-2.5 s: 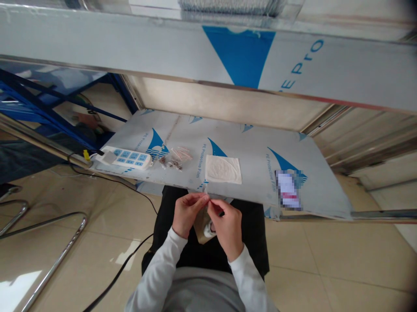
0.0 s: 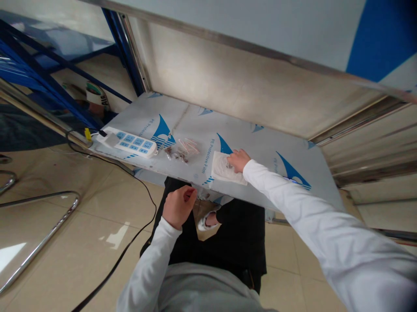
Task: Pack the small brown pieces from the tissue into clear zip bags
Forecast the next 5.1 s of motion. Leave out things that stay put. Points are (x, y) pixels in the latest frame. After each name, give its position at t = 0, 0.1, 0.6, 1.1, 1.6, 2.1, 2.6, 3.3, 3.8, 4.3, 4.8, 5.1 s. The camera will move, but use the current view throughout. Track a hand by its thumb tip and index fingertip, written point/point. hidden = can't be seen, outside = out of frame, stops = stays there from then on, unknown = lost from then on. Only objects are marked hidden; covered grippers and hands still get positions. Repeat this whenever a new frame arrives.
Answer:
small clear zip bag: (228, 162) (230, 162) (237, 164) (266, 172) (266, 172) (266, 172) (266, 172) (266, 172) (266, 172) hidden hidden hidden
small clear zip bag: hidden hidden hidden (180, 155) (222, 188) (232, 197) (229, 209) (256, 205) (256, 184) (241, 162) (263, 162) (279, 171)
left hand: (196, 192)/(197, 194) (196, 192)/(197, 194) (186, 181)/(185, 179) (182, 153)/(180, 151) (202, 183)/(206, 174) (214, 184)/(216, 184) (222, 202)/(219, 203) (231, 197)/(230, 200) (229, 181)/(223, 186) (198, 185)/(196, 189) (192, 154)/(188, 147) (192, 152)/(191, 149)
right hand: (233, 167)/(230, 164) (235, 165)/(231, 164) (240, 169)/(236, 158) (281, 164)/(289, 161) (213, 170)/(209, 172) (224, 186)/(221, 186) (220, 210)/(216, 200) (234, 215)/(243, 186) (236, 187)/(238, 175) (239, 167)/(233, 161) (252, 164)/(259, 157) (251, 160)/(260, 154)

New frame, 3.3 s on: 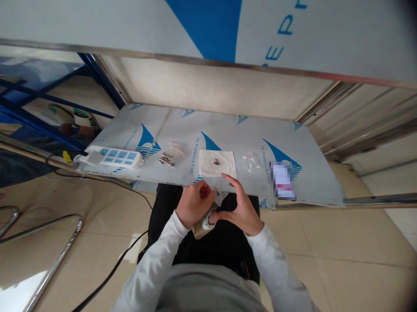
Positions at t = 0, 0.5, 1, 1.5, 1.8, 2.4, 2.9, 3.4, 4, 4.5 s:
small clear zip bag: (217, 196) (220, 175) (216, 156) (239, 152) (246, 158) (246, 158) (246, 158) (246, 158) (246, 158) hidden
small clear zip bag: hidden hidden hidden hidden (167, 153) (203, 192) (206, 198) (212, 199) (220, 197) (222, 158)
left hand: (212, 192)/(211, 195) (207, 176)/(205, 182) (183, 186)/(183, 190) (177, 156)/(172, 151) (175, 154)/(175, 152) (203, 189)/(204, 188) (210, 198)/(209, 202) (208, 200)/(207, 206) (207, 193)/(204, 200) (186, 190)/(183, 204)
right hand: (215, 209)/(221, 179) (219, 181)/(220, 169) (224, 161)/(218, 156) (237, 155)/(244, 147) (232, 152)/(241, 144) (207, 193)/(201, 187) (209, 202)/(205, 204) (217, 201)/(216, 198) (214, 205)/(213, 191) (225, 162)/(223, 156)

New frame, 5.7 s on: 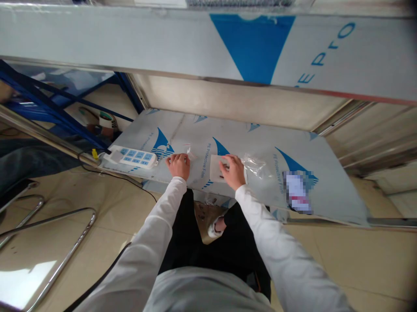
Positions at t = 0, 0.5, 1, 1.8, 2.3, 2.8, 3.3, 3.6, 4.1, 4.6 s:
small clear zip bag: (185, 155) (208, 168) (223, 196) (227, 203) (225, 205) (229, 206) (233, 194) (225, 183) (228, 163) (244, 156)
left hand: (187, 158)/(188, 158) (203, 169)/(204, 168) (221, 200)/(225, 206) (226, 199)/(224, 201) (227, 201)/(224, 205) (218, 199)/(216, 201) (221, 186)/(223, 184) (214, 178)/(213, 177) (184, 186)/(183, 189) (179, 172)/(178, 170)
right hand: (221, 162)/(222, 158) (216, 164)/(211, 163) (223, 194)/(217, 194) (227, 207)/(219, 204) (225, 207)/(218, 214) (236, 204)/(234, 201) (220, 200)/(224, 176) (221, 189)/(220, 173) (236, 170)/(231, 163) (244, 165)/(245, 152)

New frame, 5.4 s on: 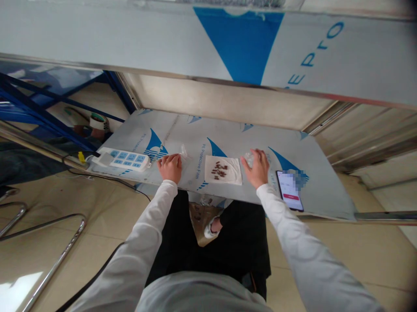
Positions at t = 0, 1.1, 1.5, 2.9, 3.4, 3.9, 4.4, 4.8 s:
small clear zip bag: (177, 157) (206, 180) (214, 187) (253, 161) (250, 158) (248, 160) (224, 161) (234, 158)
left hand: (179, 158)/(181, 157) (209, 172)/(208, 176) (213, 185)/(209, 188) (184, 161)/(181, 160) (187, 158)/(180, 159) (186, 159)/(180, 161) stops
right hand: (242, 158)/(250, 150) (208, 178)/(205, 176) (219, 183)/(217, 187) (258, 166)/(256, 158) (258, 159)/(253, 158) (256, 163)/(251, 159) (221, 165)/(227, 158) (230, 158)/(235, 152)

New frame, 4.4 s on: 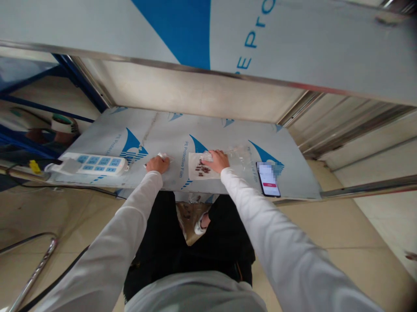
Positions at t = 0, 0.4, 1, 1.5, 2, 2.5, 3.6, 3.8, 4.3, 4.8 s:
small clear zip bag: (207, 157) (217, 153) (236, 153) (236, 153) hidden hidden hidden hidden hidden hidden
right hand: (204, 162)/(210, 154) (213, 154)/(218, 148) (230, 166)/(227, 161) (227, 166)/(225, 165) (228, 165)/(225, 164) (215, 160)/(215, 157) (227, 162)/(226, 161) (228, 161)/(226, 161) (214, 161)/(215, 160) (223, 157)/(223, 158)

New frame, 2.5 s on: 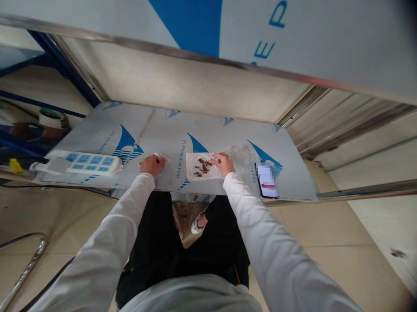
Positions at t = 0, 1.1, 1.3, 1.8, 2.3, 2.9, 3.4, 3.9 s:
right hand: (213, 160)/(213, 157) (225, 162)/(224, 161) (227, 161)/(225, 161) (213, 161)/(213, 159) (222, 157)/(221, 158) (227, 178)/(227, 176) (223, 174)/(224, 170) (223, 175)/(223, 175)

